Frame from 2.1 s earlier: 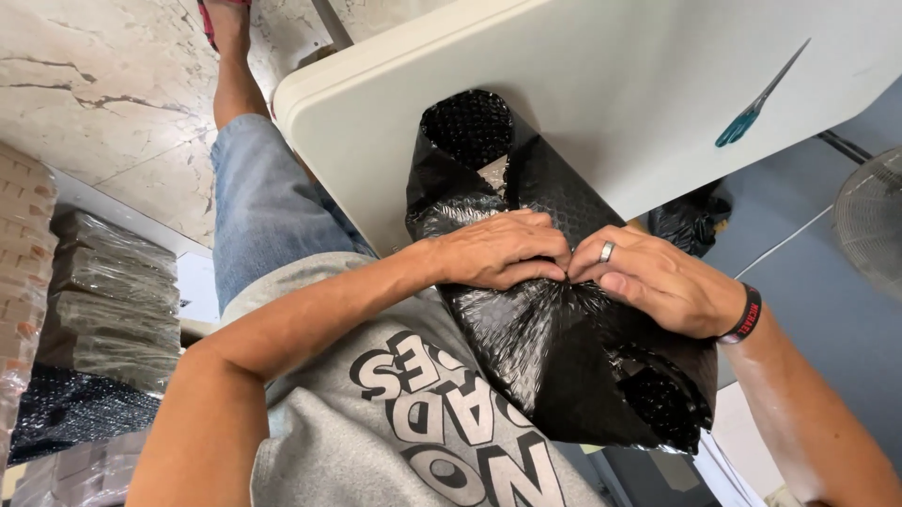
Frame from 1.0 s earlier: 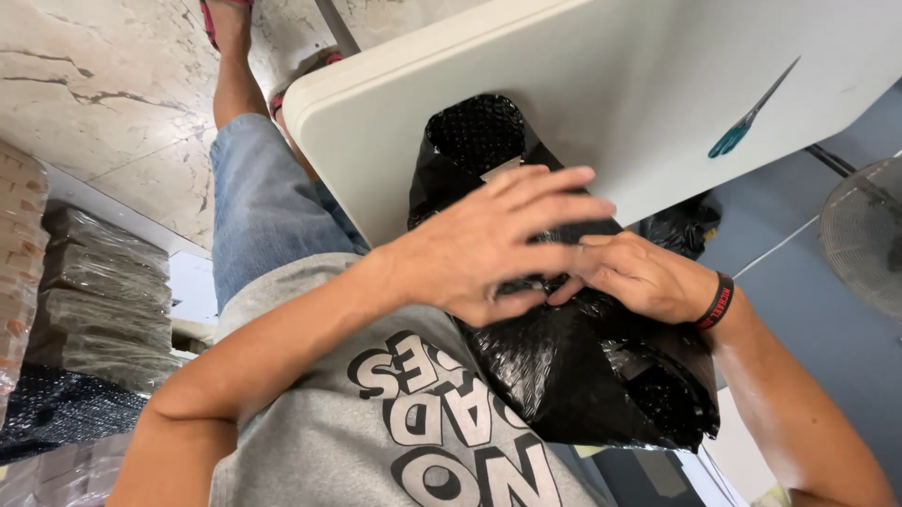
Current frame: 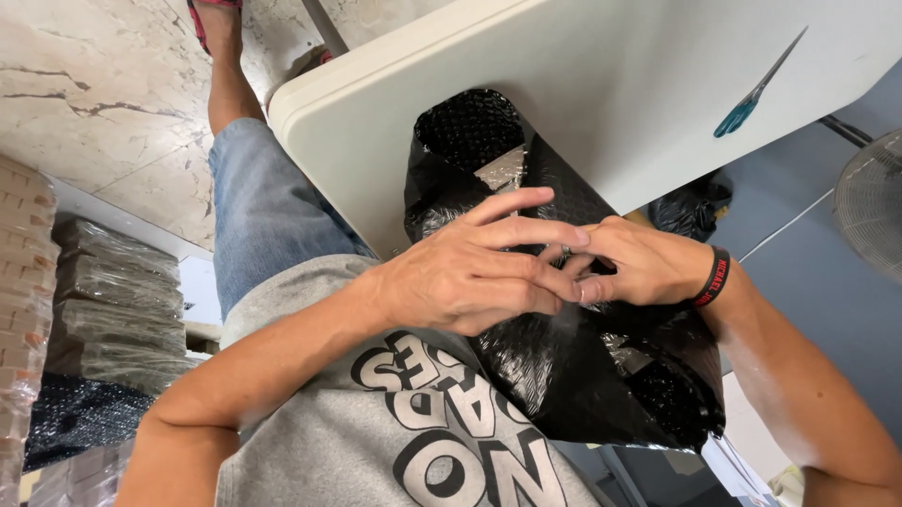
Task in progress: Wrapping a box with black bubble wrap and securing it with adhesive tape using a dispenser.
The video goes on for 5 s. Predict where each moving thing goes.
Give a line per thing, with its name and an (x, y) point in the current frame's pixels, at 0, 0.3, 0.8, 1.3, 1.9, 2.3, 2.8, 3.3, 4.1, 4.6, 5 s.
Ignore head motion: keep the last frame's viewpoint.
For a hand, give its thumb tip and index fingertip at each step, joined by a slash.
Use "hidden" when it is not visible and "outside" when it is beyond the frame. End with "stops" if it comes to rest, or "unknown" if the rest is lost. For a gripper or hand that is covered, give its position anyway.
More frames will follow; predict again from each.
left hand: (550, 301)/(562, 312) (545, 286)/(568, 287) (556, 366)/(552, 367) (520, 271)/(517, 221) (510, 252)/(521, 237) (530, 272)/(541, 250) (533, 273)/(538, 250) (528, 284)/(522, 261) (531, 277)/(542, 240) (524, 282)/(533, 244) (492, 241)/(495, 223)
right hand: (580, 297)/(549, 288) (587, 288)/(577, 280) (561, 229)/(530, 274) (567, 251)/(548, 300) (576, 273)/(569, 288) (582, 271)/(568, 283) (539, 262)/(568, 259) (543, 250)/(549, 255) (545, 242)/(560, 250) (541, 243)/(565, 214) (570, 261)/(545, 247)

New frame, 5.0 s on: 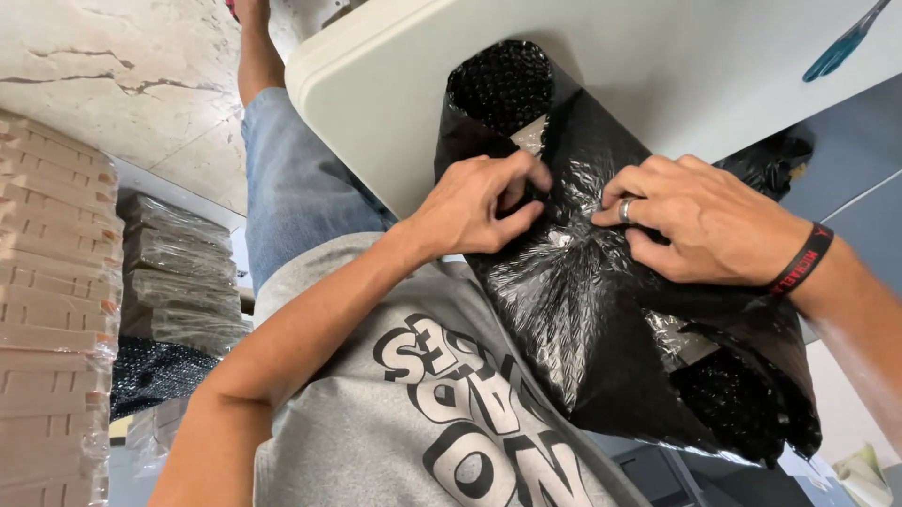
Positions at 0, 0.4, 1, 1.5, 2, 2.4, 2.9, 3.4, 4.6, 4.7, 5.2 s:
box in black bubble wrap: (609, 261) (616, 264) (615, 266) (618, 269) (598, 248) (578, 264) (596, 267) stops
blue and orange tape dispenser: hidden hidden hidden hidden (684, 400) (684, 400) (667, 416) (649, 491) outside outside (652, 436)
left hand: (539, 210)/(542, 189) (541, 226)/(547, 205) (533, 192)/(532, 189) (547, 187)/(536, 174) (554, 189)/(557, 158) (591, 266)/(623, 230) outside/(762, 472) (676, 491)/(688, 457) outside outside outside
right hand: (629, 232)/(599, 216) (561, 175)/(507, 146) (552, 174)/(584, 163) (560, 162)/(500, 120) (608, 215)/(578, 197) (823, 488)/(885, 454) (688, 434)/(724, 435) outside outside outside outside

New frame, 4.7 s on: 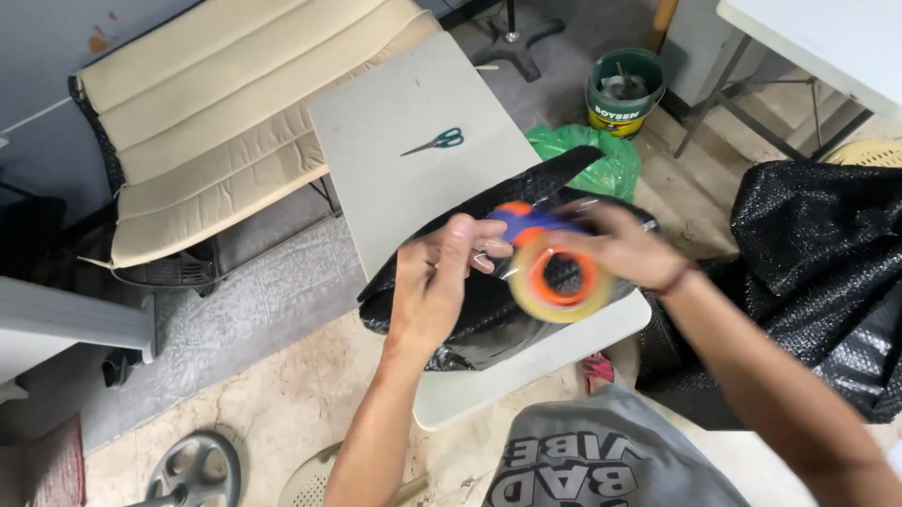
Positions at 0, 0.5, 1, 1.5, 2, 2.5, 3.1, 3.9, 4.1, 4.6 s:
box in black bubble wrap: (486, 282) (486, 282) (486, 282) (512, 286) (509, 272) (483, 290) (494, 293) (492, 292) (473, 289) (471, 299)
blue and orange tape dispenser: (552, 263) (520, 237) stops
left hand: (466, 222)/(507, 228) (585, 76)/(600, 151) (670, 82)/(643, 62) (683, 130)/(680, 137) (577, 130)/(564, 161) (671, 246)/(674, 211) (560, 198)/(556, 189) (661, 144)/(651, 152) (646, 200)/(628, 160) (555, 205)/(552, 207)
right hand: (544, 237)/(543, 214) (610, 197)/(634, 139) (786, 130)/(749, 148) (686, 267)/(640, 298) (680, 274)/(635, 280) (608, 268)/(576, 262) (613, 245)/(580, 240) (604, 250)/(580, 251) (606, 251)/(576, 248) (599, 251)/(568, 253)

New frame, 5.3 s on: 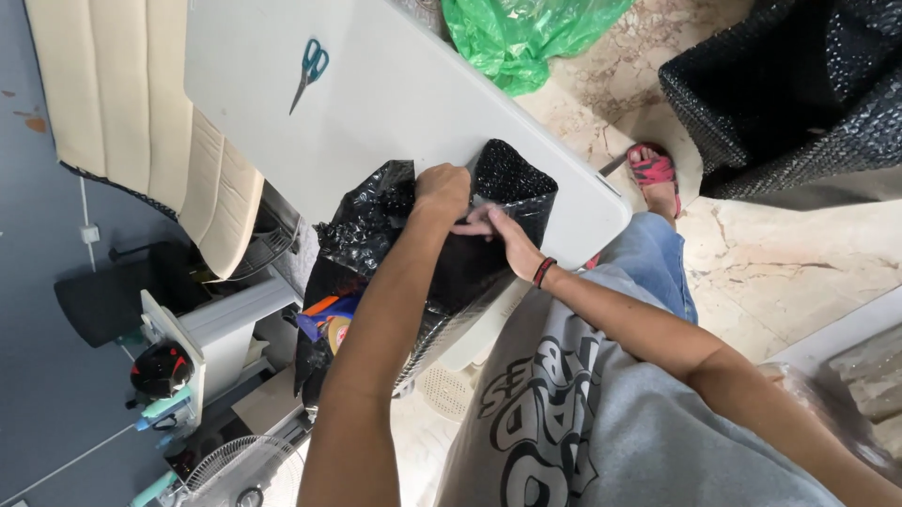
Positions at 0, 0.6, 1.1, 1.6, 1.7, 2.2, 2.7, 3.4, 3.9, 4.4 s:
box in black bubble wrap: (420, 275) (419, 274) (417, 264) (412, 264) (412, 264) (412, 264) (413, 264) (413, 260) (401, 278) (414, 276)
left hand: (456, 199)/(457, 196) (468, 223)/(461, 217) (468, 226)/(461, 233) (461, 223)/(463, 231) (462, 221)/(468, 231) (461, 219)/(457, 224) (455, 223)/(456, 227) (468, 220)/(459, 224) (421, 199)/(442, 181) (277, 328)/(280, 315)
right hand: (493, 207)/(468, 218) (500, 192)/(477, 200) (489, 182)/(484, 175) (445, 214)/(454, 220) (453, 216)/(447, 217) (476, 226)/(476, 226) (462, 221)/(477, 225) (476, 233)/(489, 236) (456, 255)/(454, 239) (510, 268)/(510, 232)

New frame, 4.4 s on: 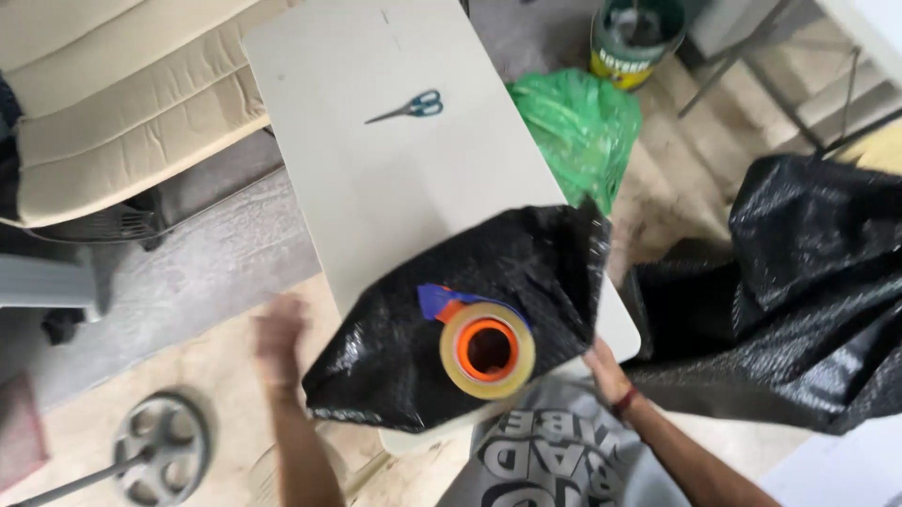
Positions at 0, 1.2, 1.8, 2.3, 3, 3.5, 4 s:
box in black bubble wrap: (458, 317) (495, 317) (487, 308) (493, 292) (464, 243) (464, 243) (475, 276)
blue and orange tape dispenser: (481, 342) (481, 342) (570, 259) (593, 234) (539, 160) (552, 190) (565, 216)
left hand: (267, 302)/(288, 288) (480, 416)/(424, 373) (447, 403)/(441, 365) (405, 301)/(414, 291) (370, 236)/(381, 236) (387, 266)/(382, 255) (392, 308)/(382, 294)
right hand: (580, 341)/(576, 314) (562, 274)/(530, 216) (520, 232)/(526, 219) (538, 222)/(544, 222) (527, 180)/(527, 198) (535, 175)/(535, 192) (551, 212)/(559, 230)

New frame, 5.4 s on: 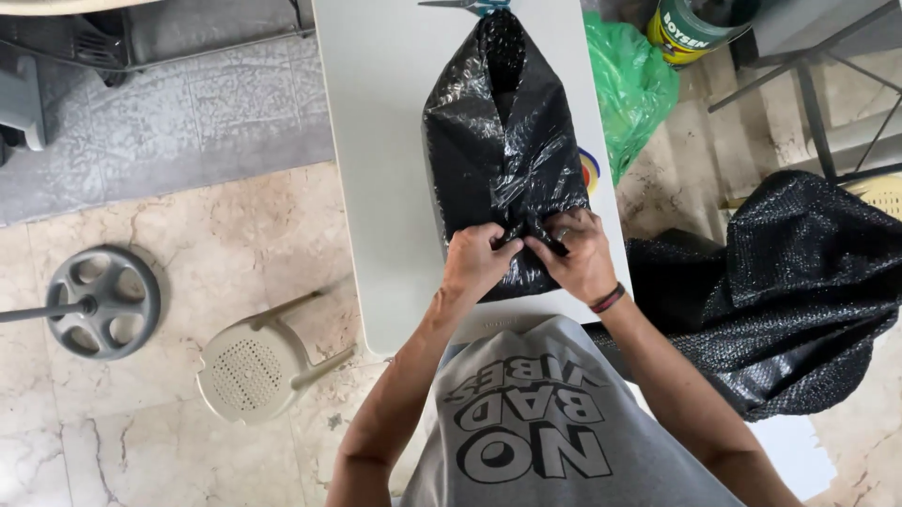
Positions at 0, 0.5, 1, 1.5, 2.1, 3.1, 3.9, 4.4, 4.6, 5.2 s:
box in black bubble wrap: (507, 169) (506, 171) (510, 180) (508, 187) (515, 176) (515, 176) (507, 176) (502, 187) (507, 195) (511, 180)
blue and orange tape dispenser: (588, 170) (588, 170) (588, 170) (583, 174) (694, 142) (567, 236) (573, 240) (561, 233) (570, 227) (598, 247)
left hand: (519, 247)/(506, 244) (526, 241)/(512, 240) (547, 310)/(537, 301) (497, 252)/(500, 242) (498, 261)/(496, 244) (473, 236)/(479, 232) (479, 260)/(449, 237) (602, 268)/(594, 274) (563, 282)/(565, 287) (541, 272)/(512, 271)
right hand: (526, 242)/(550, 244) (531, 223)/(537, 192) (563, 235)/(525, 264) (571, 184)/(583, 148) (694, 149)/(693, 120) (595, 262)/(552, 231) (529, 269)/(517, 236) (520, 279)/(519, 244) (528, 269)/(521, 236) (597, 263)/(576, 233)

